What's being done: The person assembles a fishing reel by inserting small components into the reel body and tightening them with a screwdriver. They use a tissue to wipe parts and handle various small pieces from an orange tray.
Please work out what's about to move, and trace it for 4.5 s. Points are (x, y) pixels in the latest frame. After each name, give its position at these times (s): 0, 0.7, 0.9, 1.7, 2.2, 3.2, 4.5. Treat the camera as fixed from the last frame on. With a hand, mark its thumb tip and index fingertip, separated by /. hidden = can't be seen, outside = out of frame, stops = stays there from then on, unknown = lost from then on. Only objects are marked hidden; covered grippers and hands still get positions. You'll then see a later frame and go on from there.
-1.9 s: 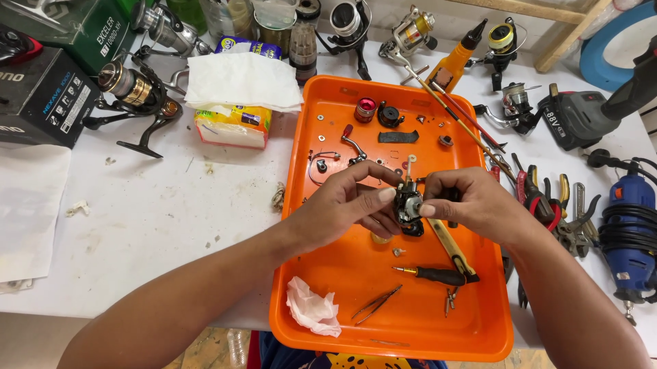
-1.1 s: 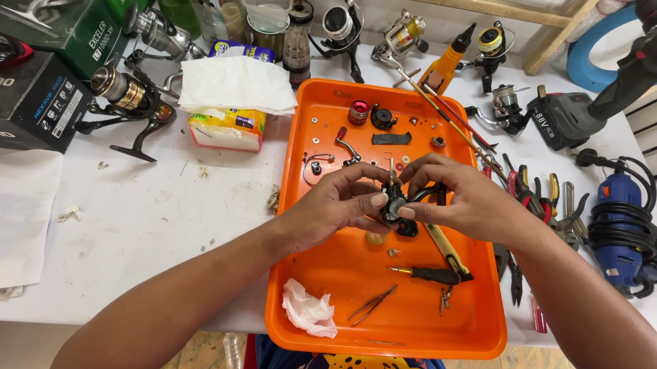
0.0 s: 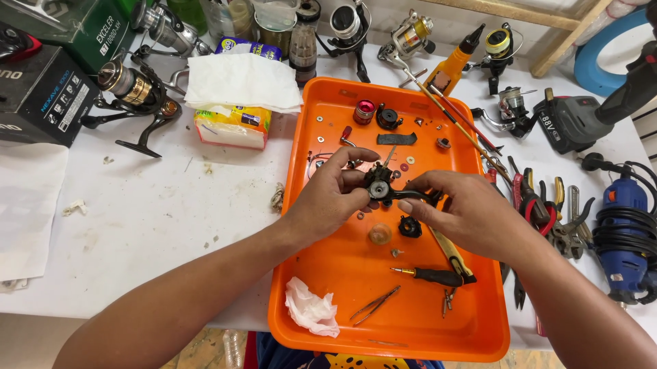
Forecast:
left hand: (361, 198)/(379, 159) (370, 194)/(384, 163) (372, 193)/(383, 162) (366, 202)/(379, 165) (367, 201)/(380, 166) (386, 195)/(381, 165) (381, 181)/(381, 182)
right hand: (402, 204)/(405, 196) (420, 213)/(409, 222) (428, 204)/(418, 215) (415, 199)/(409, 177) (417, 192)/(412, 168) (417, 196)/(411, 168) (445, 176)/(445, 145)

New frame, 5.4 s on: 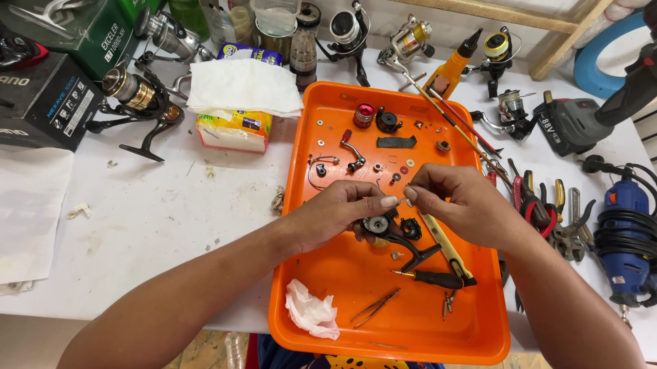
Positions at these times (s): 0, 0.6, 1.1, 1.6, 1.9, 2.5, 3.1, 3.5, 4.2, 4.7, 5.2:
black open fishing reel body with silver gear: (382, 225) (382, 226) (383, 224) (383, 225) (383, 224) (384, 226) (385, 226) (384, 225) (389, 225) (388, 228) (385, 204)
left hand: (394, 201)/(392, 212) (395, 202)/(392, 213) (393, 200)/(394, 209) (394, 199)/(403, 200) (394, 199)/(403, 201) (392, 199)/(400, 203) (393, 198)/(398, 207) (395, 199)/(399, 206) (380, 210)/(403, 201) (387, 205)/(402, 201) (377, 183)/(392, 175)
right hand: (410, 191)/(412, 203) (410, 193)/(410, 200) (408, 188)/(407, 198) (409, 179)/(405, 191) (406, 185)/(402, 195) (409, 186)/(402, 197) (413, 181)/(403, 194) (408, 189)/(407, 199) (409, 191)/(410, 197) (403, 189)/(403, 197) (435, 155)/(430, 163)

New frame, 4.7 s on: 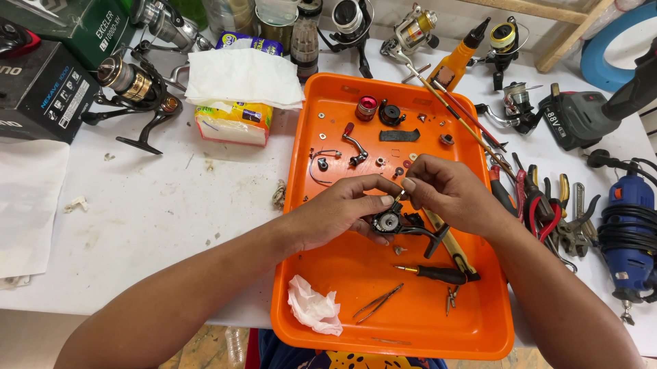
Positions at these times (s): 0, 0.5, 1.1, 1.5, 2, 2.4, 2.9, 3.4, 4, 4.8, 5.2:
black open fishing reel body with silver gear: (391, 222) (388, 198) (381, 177) (374, 167) (374, 169) (371, 164) (375, 165) (374, 164) (370, 168) (378, 178) (379, 176)
left hand: (391, 199)/(405, 195) (381, 177)/(396, 169) (366, 161)/(375, 150) (357, 154)/(364, 148) (358, 154)/(371, 147) (354, 150)/(372, 144) (369, 173)/(374, 146) (364, 177)/(377, 144) (366, 175)/(374, 150) (364, 188)/(394, 165) (364, 188)/(395, 165)
right hand: (406, 183)/(406, 191) (440, 148)/(434, 157) (482, 119)/(471, 141) (491, 109)/(480, 134) (473, 134)/(466, 149) (467, 142)/(462, 153) (467, 141)/(463, 151) (468, 140)/(459, 153) (485, 134)/(477, 142) (438, 180)/(428, 176) (440, 179)/(429, 176)

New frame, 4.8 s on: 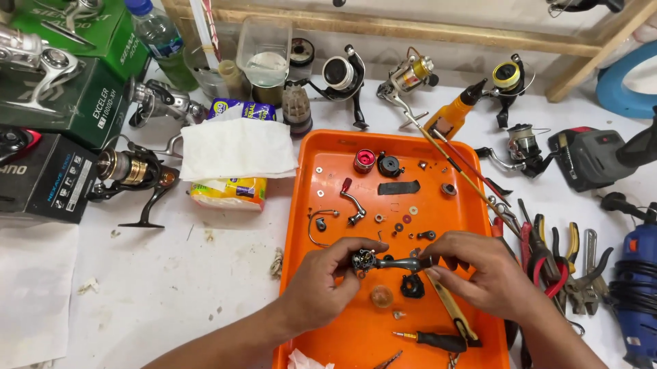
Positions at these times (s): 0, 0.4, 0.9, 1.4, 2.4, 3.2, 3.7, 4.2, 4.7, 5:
black open fishing reel body with silver gear: (368, 261) (368, 261) (375, 275) (373, 279) stops
left hand: (353, 272)/(383, 248) (353, 273)/(384, 250) (356, 288)/(387, 262) (360, 283)/(385, 249) (353, 289)/(377, 242) stops
right hand: (428, 267)/(419, 256) (428, 270)/(419, 259) (437, 286)/(426, 267) (389, 255)/(380, 242) (376, 259)/(379, 258) (377, 256)/(382, 258) (377, 253)/(382, 259) (378, 256)/(384, 263) (378, 252)/(382, 259) (375, 250)/(386, 263)

